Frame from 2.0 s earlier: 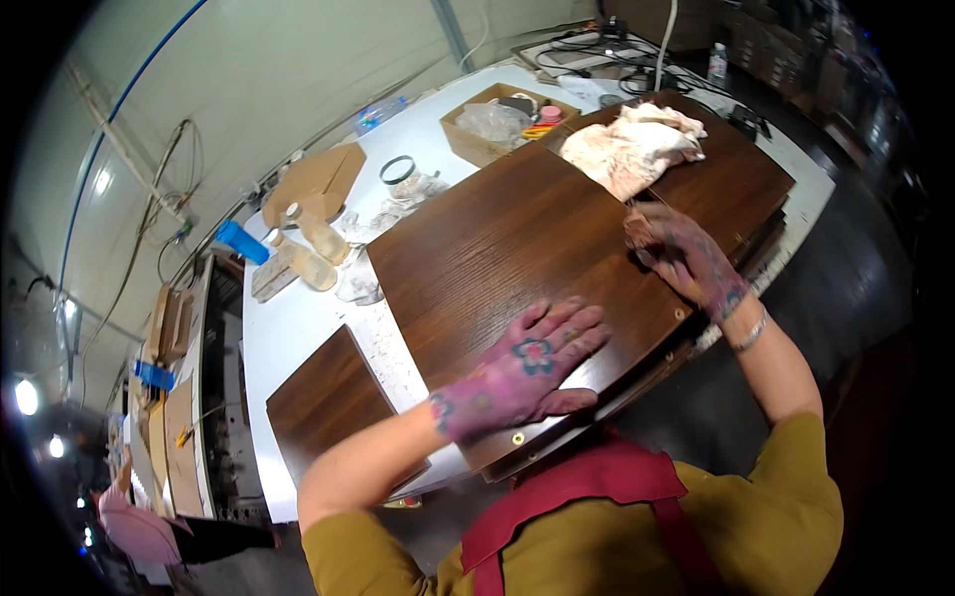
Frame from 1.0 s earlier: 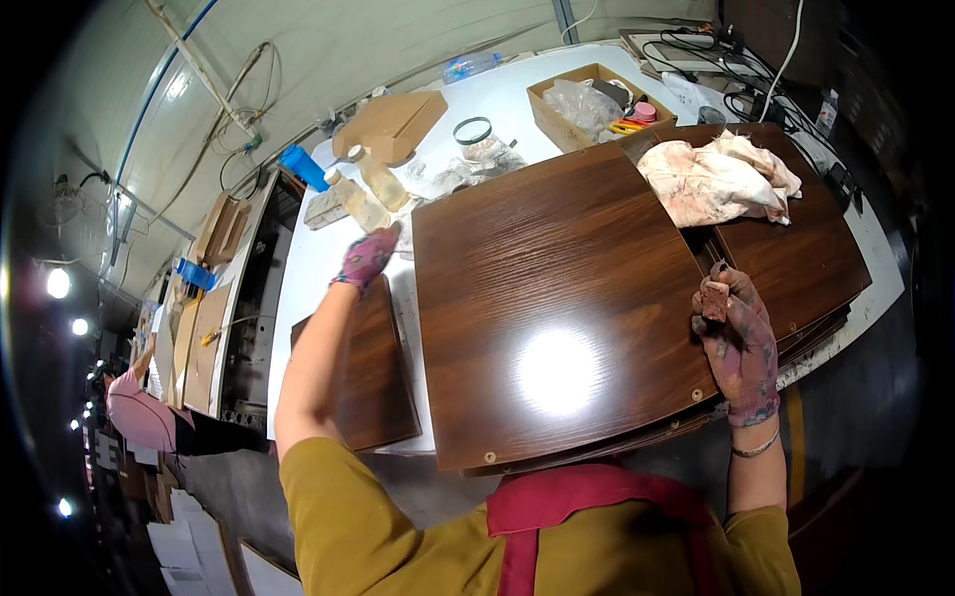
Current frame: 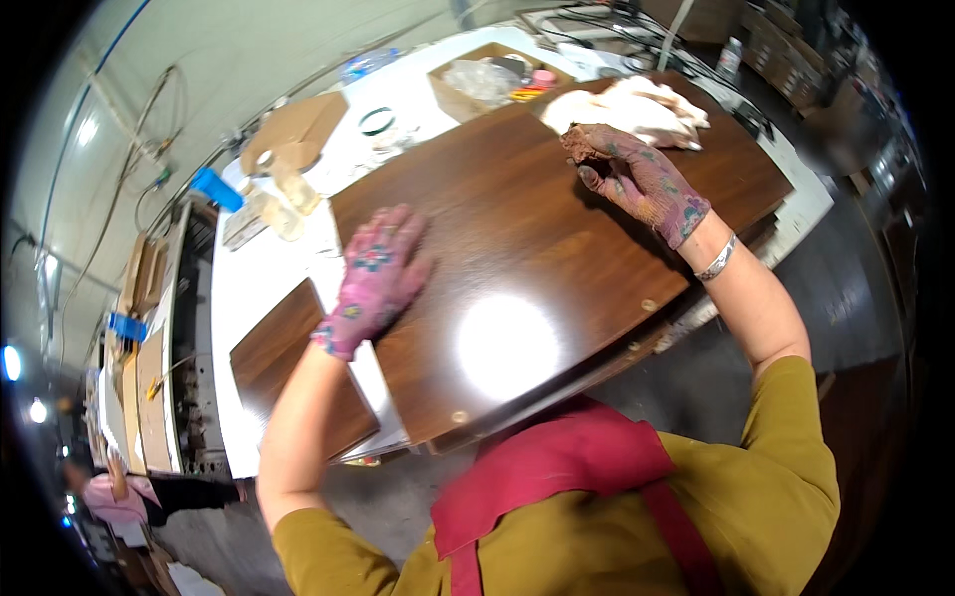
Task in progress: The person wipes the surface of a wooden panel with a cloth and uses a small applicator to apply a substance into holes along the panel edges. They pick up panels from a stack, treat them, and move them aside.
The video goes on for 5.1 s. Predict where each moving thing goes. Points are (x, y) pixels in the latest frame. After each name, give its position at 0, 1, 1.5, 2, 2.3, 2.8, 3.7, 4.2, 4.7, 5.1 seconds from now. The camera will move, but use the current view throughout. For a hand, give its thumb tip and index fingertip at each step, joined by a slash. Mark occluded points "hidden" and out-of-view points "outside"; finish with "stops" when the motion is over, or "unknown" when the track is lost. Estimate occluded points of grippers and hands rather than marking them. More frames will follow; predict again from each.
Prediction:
dark wood-grain panel: (504, 268) (504, 268) (504, 268) (496, 259) (493, 251) stops
small brown applicator pad: (579, 143) (350, 183) (487, 111) (519, 96) (542, 107) (627, 198) (554, 311) (501, 383) (608, 365) (595, 330)
left hand: (425, 259)/(417, 217) (457, 266)/(444, 221) (439, 266)/(433, 225) (425, 264)/(419, 226) (426, 261)/(421, 223) (418, 256)/(418, 223) (424, 244)/(418, 214) (430, 241)/(421, 212) (434, 241)/(427, 213) (423, 244)/(418, 213)
right hand: (591, 153)/(575, 133) (352, 190)/(353, 185) (496, 117)/(486, 114) (520, 102)/(523, 97) (540, 119)/(544, 115) (635, 209)/(636, 208) (571, 370)/(571, 361) (499, 402)/(490, 390) (609, 386)/(610, 371) (601, 346)/(597, 337)

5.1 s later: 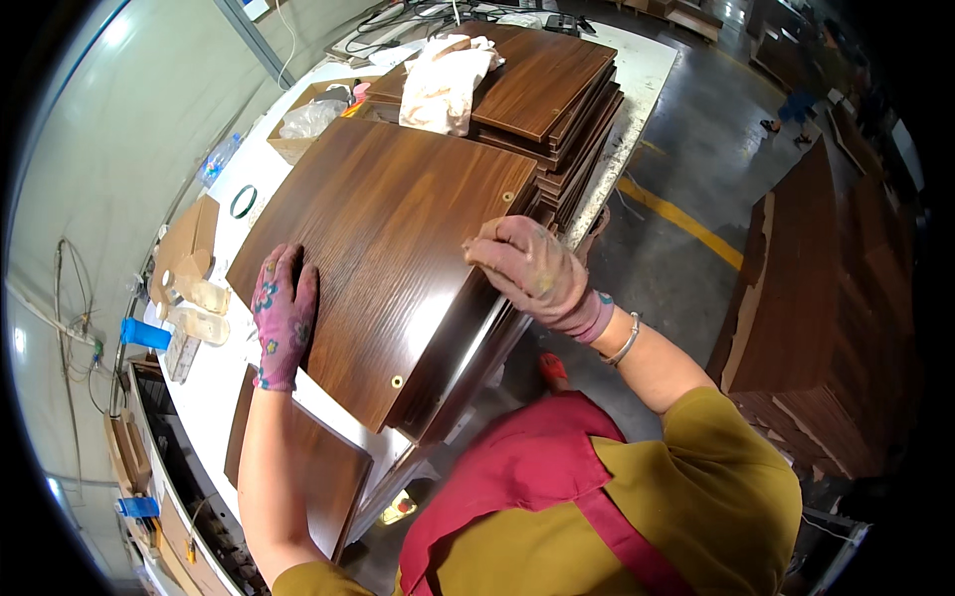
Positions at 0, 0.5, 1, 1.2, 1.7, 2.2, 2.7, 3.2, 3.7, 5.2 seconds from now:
dark wood-grain panel: (384, 246) (384, 246) (384, 246) (384, 246) (384, 246) (384, 246) (386, 260) (352, 289) (332, 298) (357, 319)
small brown applicator pad: (473, 247) (553, 116) hidden hidden hidden (218, 270) (440, 75) (507, 142) (519, 141) (524, 193)
left hand: (307, 269)/(293, 248) (305, 273)/(294, 252) (493, 274)/(427, 246) (512, 273)/(447, 249) (486, 282)/(432, 246) (481, 285)/(439, 256) (299, 365)/(261, 354) (279, 364)/(277, 359) (272, 363)/(281, 373) (256, 406)/(266, 392)
right hand: (490, 260)/(476, 250) (562, 127)/(556, 119) (330, 361)/(318, 370) (372, 420)/(371, 434) (320, 386)/(318, 382) (226, 264)/(226, 268) (453, 64)/(432, 65) (527, 150)/(510, 143) (543, 145)/(519, 146) (539, 205)/(528, 192)

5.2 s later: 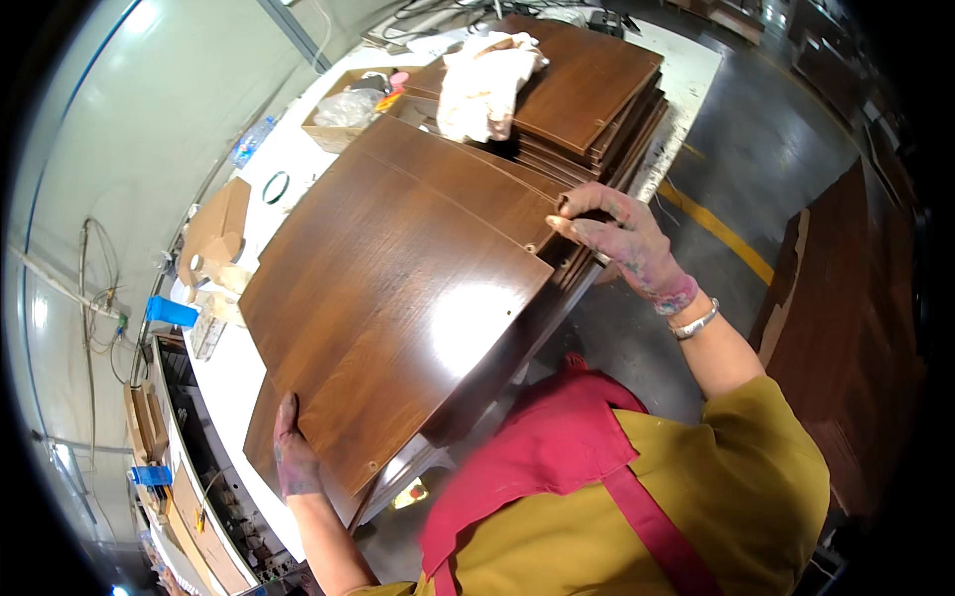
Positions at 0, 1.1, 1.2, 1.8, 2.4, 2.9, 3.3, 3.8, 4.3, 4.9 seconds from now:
dark wood-grain panel: (385, 310) (338, 243) (338, 259) (379, 275) (380, 268) (406, 258) stops
small brown applicator pad: (561, 215) (660, 138) (661, 137) (533, 128) (469, 147) (404, 152) (335, 218) (256, 228) (266, 231) (375, 97)
left hand: (279, 394)/(290, 379) (197, 325)/(194, 299) (210, 324)/(215, 300) (300, 379)/(308, 349) (258, 283)/(269, 284) (318, 223)/(295, 194) (352, 226)/(329, 197) (363, 282)/(338, 251) (364, 283)/(342, 253) (345, 295)/(327, 262)
right hand: (575, 228)/(565, 213) (681, 143)/(664, 122) (683, 141)/(666, 121) (558, 127)/(541, 112) (485, 134)/(463, 130) (417, 147)/(405, 145) (354, 227)/(342, 213) (263, 234)/(262, 226) (271, 240)/(271, 232) (379, 111)/(377, 107)

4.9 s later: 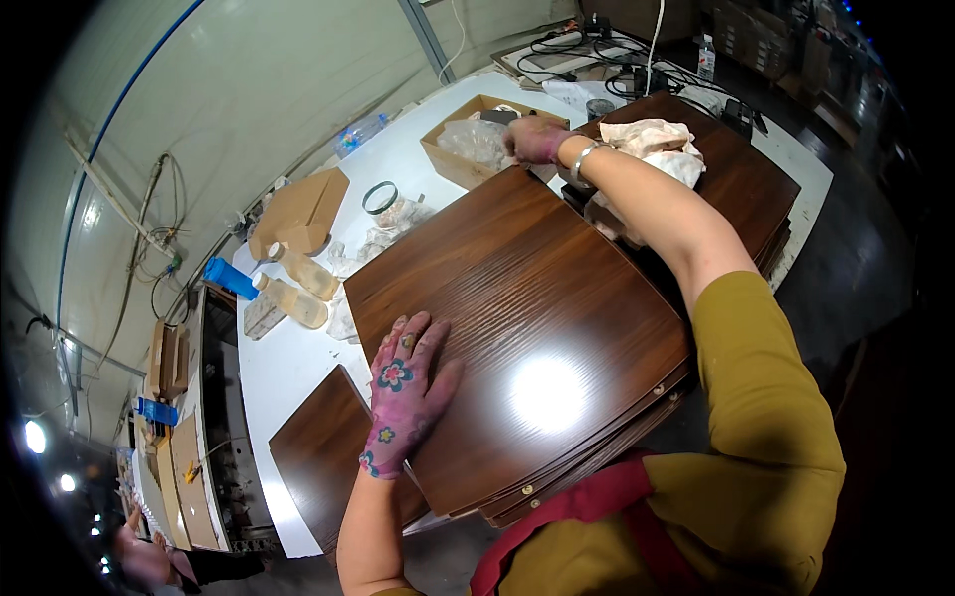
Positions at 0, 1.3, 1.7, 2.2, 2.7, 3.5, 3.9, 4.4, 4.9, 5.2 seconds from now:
dark wood-grain panel: (515, 325) (515, 325) (513, 322) (481, 328) (493, 336) (516, 338) stops
small brown applicator pad: (509, 146) (695, 338) (710, 303) (611, 229) (668, 304) (636, 417) (660, 392) (590, 451) (515, 501) (618, 428)
left hand: (450, 369)/(437, 328) (439, 358)/(431, 322) (462, 387)/(459, 344) (423, 235)/(404, 219) (421, 238)/(402, 225) (427, 333)/(418, 297) (435, 329)/(424, 298) stops
right hand: (511, 163)/(508, 156) (704, 348)/(704, 340) (712, 318)/(705, 302) (615, 242)/(606, 239) (675, 316)/(670, 313) (648, 420)/(653, 407) (656, 406)/(664, 393) (456, 549)/(452, 541) (529, 501)/(525, 499) (622, 432)/(626, 425)

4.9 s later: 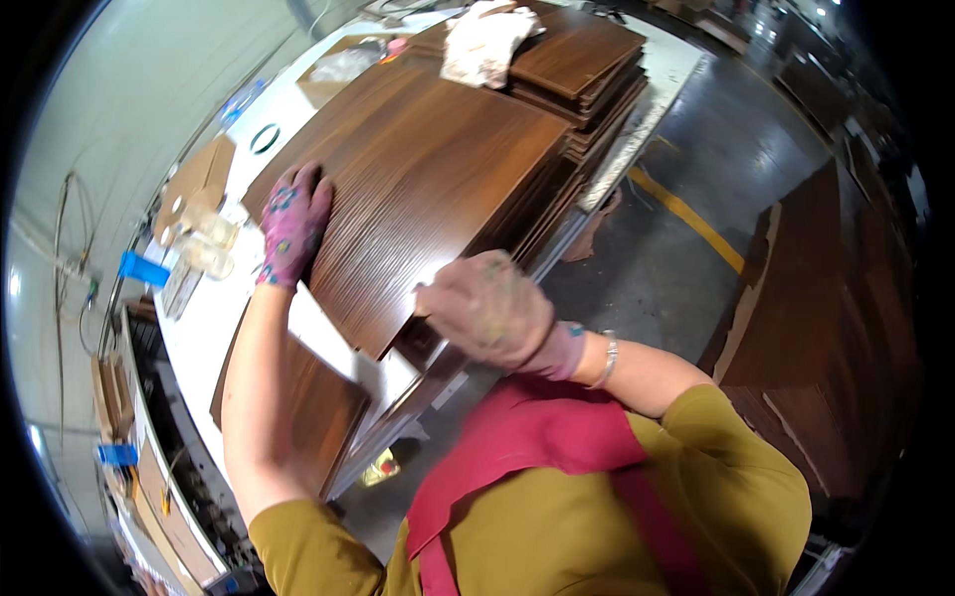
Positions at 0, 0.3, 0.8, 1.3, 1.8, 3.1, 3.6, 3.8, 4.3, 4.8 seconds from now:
dark wood-grain panel: (406, 186) (406, 186) (406, 186) (406, 186) (406, 186) (401, 202) (410, 191) (402, 186) (399, 186) (387, 192)
small brown applicator pad: (422, 301) (504, 205) (481, 37) hidden hidden (340, 81) (291, 116) (275, 129) (241, 160) (500, 59)
left hand: (326, 182)/(316, 166) (324, 181)/(315, 165) (370, 192)/(359, 184) (505, 212)/(455, 178) (506, 209)/(454, 172) (362, 367)/(388, 353) (397, 342)/(416, 342) (407, 335)/(427, 339) (417, 335)/(430, 339) (335, 355)/(334, 330)
right hand: (439, 302)/(431, 291) (511, 212)/(510, 197) (492, 49)/(474, 42) (362, 348)/(356, 345) (297, 280)/(298, 274) (346, 77)/(337, 80) (311, 239)/(291, 250) (303, 273)/(300, 279) (243, 161)/(240, 159) (509, 55)/(496, 59)

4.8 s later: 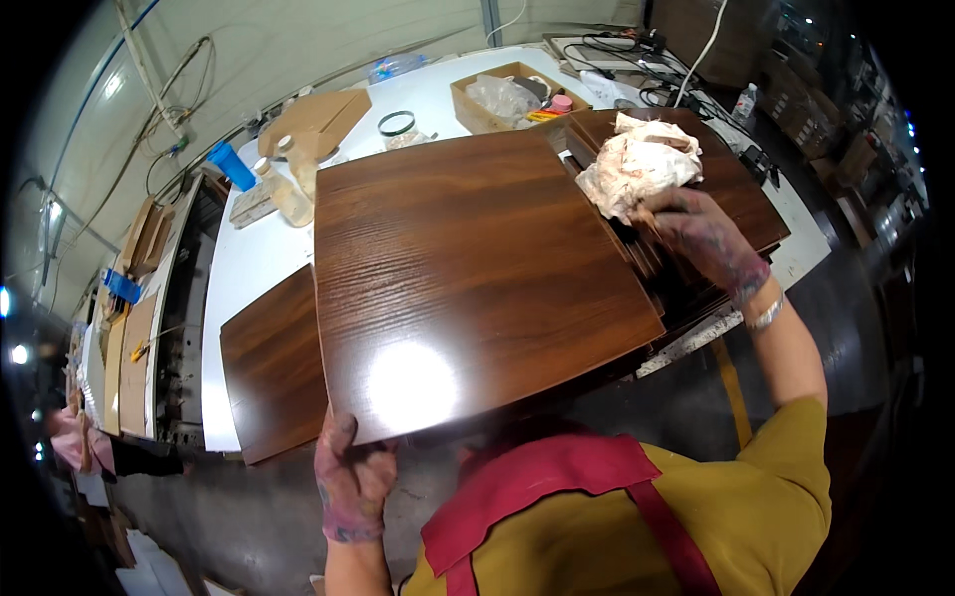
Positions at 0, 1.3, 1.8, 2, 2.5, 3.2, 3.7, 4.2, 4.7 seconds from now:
dark wood-grain panel: (470, 276) (276, 374) (293, 369) stops
small brown applicator pad: (642, 215) (618, 192) (645, 239) (660, 255) (697, 298) (770, 306) (333, 275) (254, 401) (268, 379)
stained cream cloth: (642, 165) (642, 165) (642, 165) (642, 165) (642, 165) (588, 66) (128, 378) (247, 382) (219, 367)
left hand: (342, 416)/(353, 389) (236, 459)/(235, 432) (223, 423)/(224, 417) (258, 404)/(243, 404) (259, 287)/(235, 251) (537, 90)/(523, 50) (125, 388)/(115, 379) (257, 405)/(237, 383) (224, 344)/(211, 341)
right hand: (652, 217)/(638, 211) (651, 204)/(631, 170) (663, 236)/(648, 211) (673, 272)/(662, 239) (722, 313)/(709, 283) (779, 310)/(771, 285) (336, 283)/(336, 267) (260, 403)/(260, 406) (271, 373)/(265, 374)

